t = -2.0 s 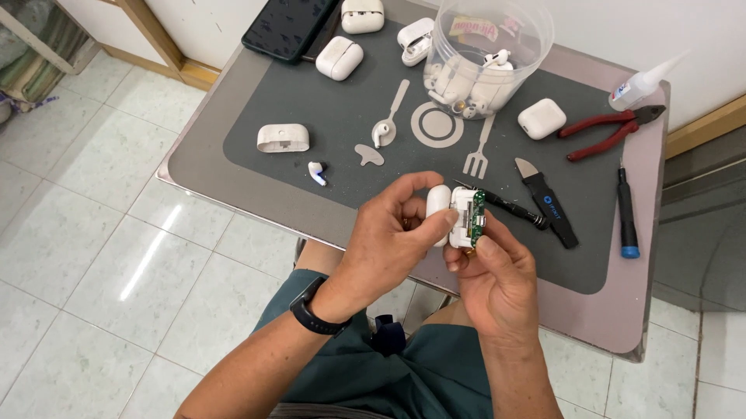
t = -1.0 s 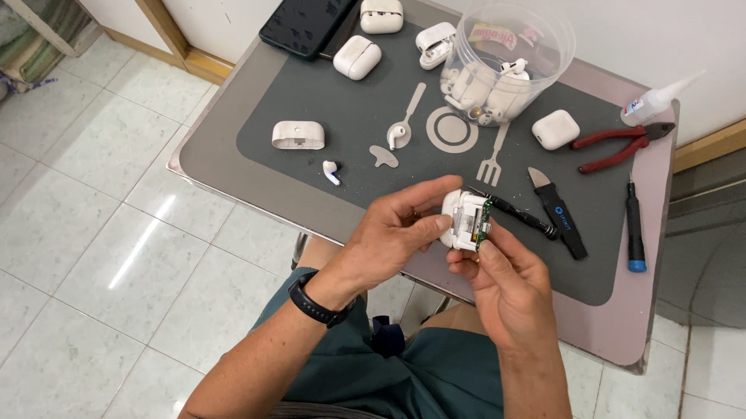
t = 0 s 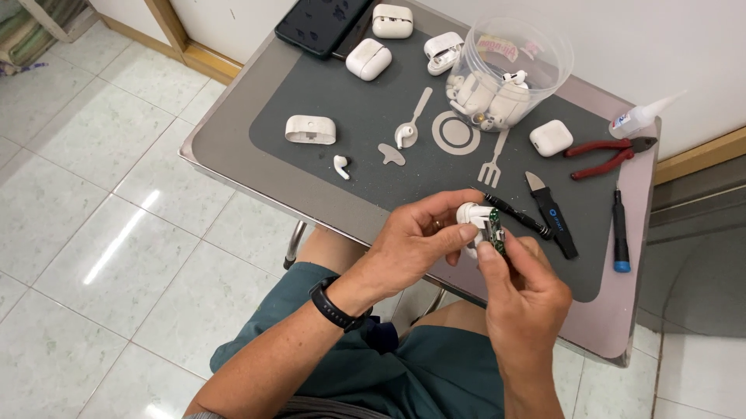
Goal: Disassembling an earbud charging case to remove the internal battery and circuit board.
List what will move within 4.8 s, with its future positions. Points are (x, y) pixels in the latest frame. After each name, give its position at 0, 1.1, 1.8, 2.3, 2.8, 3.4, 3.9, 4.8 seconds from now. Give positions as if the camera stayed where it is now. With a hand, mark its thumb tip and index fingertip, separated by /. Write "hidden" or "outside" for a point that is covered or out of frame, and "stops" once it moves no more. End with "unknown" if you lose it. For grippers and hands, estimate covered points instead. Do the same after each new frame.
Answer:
white charging case insert with lid and green circuit board: (481, 228) (472, 204) (465, 245) (466, 240) (470, 219) (473, 211) (473, 212) (483, 240)
left hand: (471, 230)/(484, 198) (451, 207)/(456, 181) (445, 229)/(479, 195) (416, 182)/(423, 160) (293, 135)/(302, 129) (299, 126)/(283, 144) (297, 127)/(277, 118) (459, 240)/(496, 206)
right hand: (484, 247)/(487, 228) (468, 239)/(464, 210) (486, 257)/(456, 237) (477, 250)/(448, 225) (478, 232)/(470, 217) (482, 224)/(471, 205) (482, 225)/(468, 212) (496, 245)/(475, 250)

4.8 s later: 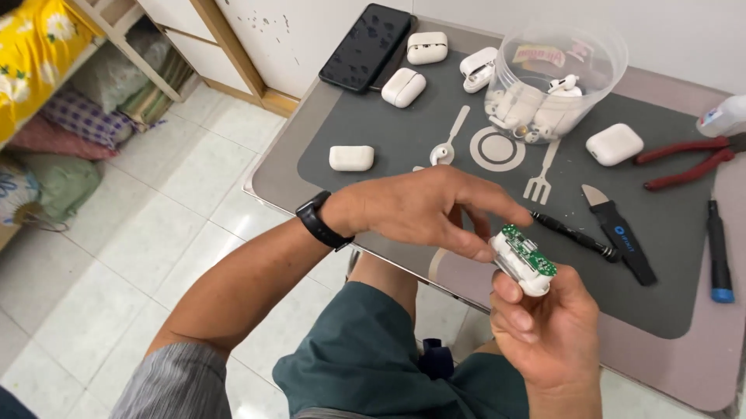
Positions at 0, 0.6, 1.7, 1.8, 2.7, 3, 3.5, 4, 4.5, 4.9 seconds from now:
white charging case insert with lid and green circuit board: (523, 260) (500, 243) (499, 246) (498, 245) (469, 253) (467, 241) (480, 244) (478, 272) (475, 246) (500, 253)
left hand: (487, 259)/(531, 223) (471, 258)/(499, 215) (472, 258)/(491, 220) (469, 257)/(489, 219) (449, 238)/(471, 215) (430, 217)/(449, 211) (436, 238)/(455, 222) (457, 272)/(485, 238) (458, 259)/(468, 220) (458, 277)/(465, 217)
right hand: (545, 264)/(520, 270) (534, 249)/(490, 239) (506, 267)/(491, 242) (509, 265)/(487, 239) (488, 260)/(485, 242) (478, 258)/(497, 214) (486, 263)/(495, 223) (500, 270)/(461, 255) (509, 262)/(457, 243) (505, 267)/(487, 252)

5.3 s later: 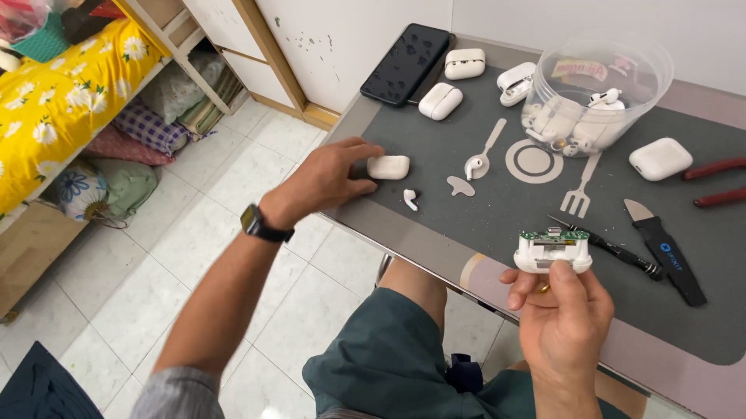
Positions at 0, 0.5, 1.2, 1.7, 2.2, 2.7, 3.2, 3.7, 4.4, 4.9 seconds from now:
white charging case insert with lid and green circuit board: (552, 250) (543, 249) (526, 256) (608, 308) (553, 325) (522, 308) (536, 296) (548, 303) (533, 346) (509, 347)
white charging case outer shell: (388, 168) (399, 167) (454, 147) (428, 237) (436, 263) (448, 265) (483, 282) (509, 302) (512, 351) (501, 357)
left hand: (374, 185)/(384, 155) (382, 159)/(404, 159) (436, 128)/(452, 110) (426, 248)/(441, 219) (438, 276)/(448, 251) (442, 276)/(461, 253) (470, 262)/(497, 264) (493, 281)/(528, 267) (499, 375)/(536, 303) (500, 356)/(493, 321)
right hand: (559, 265)/(536, 256) (550, 263)/(527, 253) (519, 274)/(502, 259) (580, 326)/(627, 278) (585, 347)/(584, 308) (539, 341)/(543, 297) (561, 313)/(551, 282) (533, 317)/(559, 276) (508, 366)/(553, 309) (518, 358)/(534, 326)

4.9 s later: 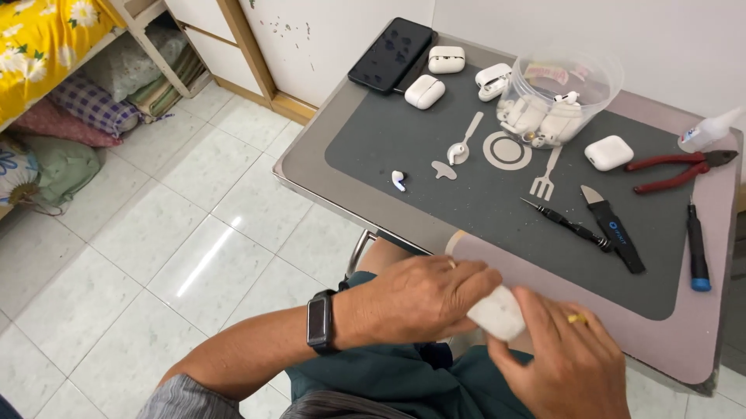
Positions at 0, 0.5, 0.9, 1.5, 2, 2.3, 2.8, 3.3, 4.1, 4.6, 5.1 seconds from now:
white charging case insert with lid and green circuit board: (499, 312) (506, 245) (507, 243) (533, 221) (534, 237) (555, 235) (550, 242) (545, 250) (524, 226) (548, 216) (557, 217)
white charging case outer shell: (491, 321) (501, 253) (502, 252) (532, 239) (540, 222) (561, 222) (556, 228) (551, 235) (531, 239) hidden hidden
left hand: (496, 316)/(490, 285) (500, 260)/(522, 216) (498, 259)/(518, 218) (540, 257)/(550, 199) (525, 218)/(542, 197) (559, 206)/(571, 196) (628, 315)/(611, 304) (560, 241)/(563, 227) (509, 217)/(564, 204) (609, 309)/(593, 294) (617, 296)/(598, 292)
right hand: (502, 325)/(517, 294) (509, 261)/(521, 223) (513, 260)/(521, 232) (515, 252)/(505, 252) (536, 249)/(523, 238) (548, 247)/(536, 230) (530, 255)/(532, 241) (543, 257)/(532, 243) (525, 251)/(548, 220) (524, 238)/(523, 222) (530, 249)/(533, 229)

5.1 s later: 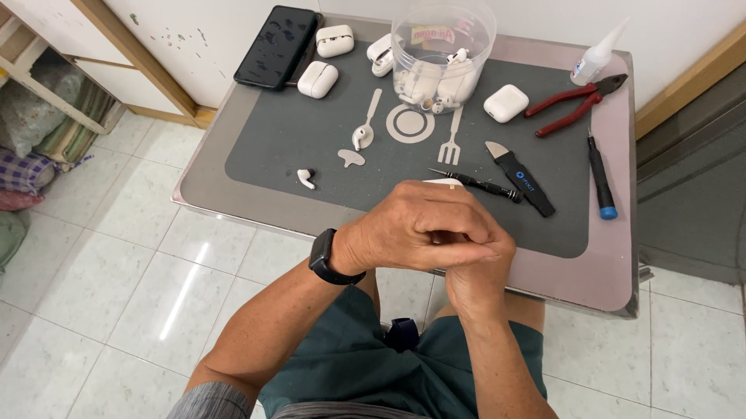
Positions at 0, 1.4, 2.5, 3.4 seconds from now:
white charging case insert with lid and green circuit board: (443, 183) (428, 199) (423, 189) (436, 201)
white earbud with dark tip: (305, 178) (305, 178) (356, 183) (411, 200)
left hand: (498, 251)/(482, 251) (424, 165)/(437, 155) (368, 190)/(363, 177) (393, 199)/(394, 192)
right hand: (433, 219)/(436, 198) (414, 230)/(429, 191) (422, 217)/(425, 194) (420, 231)/(429, 202)

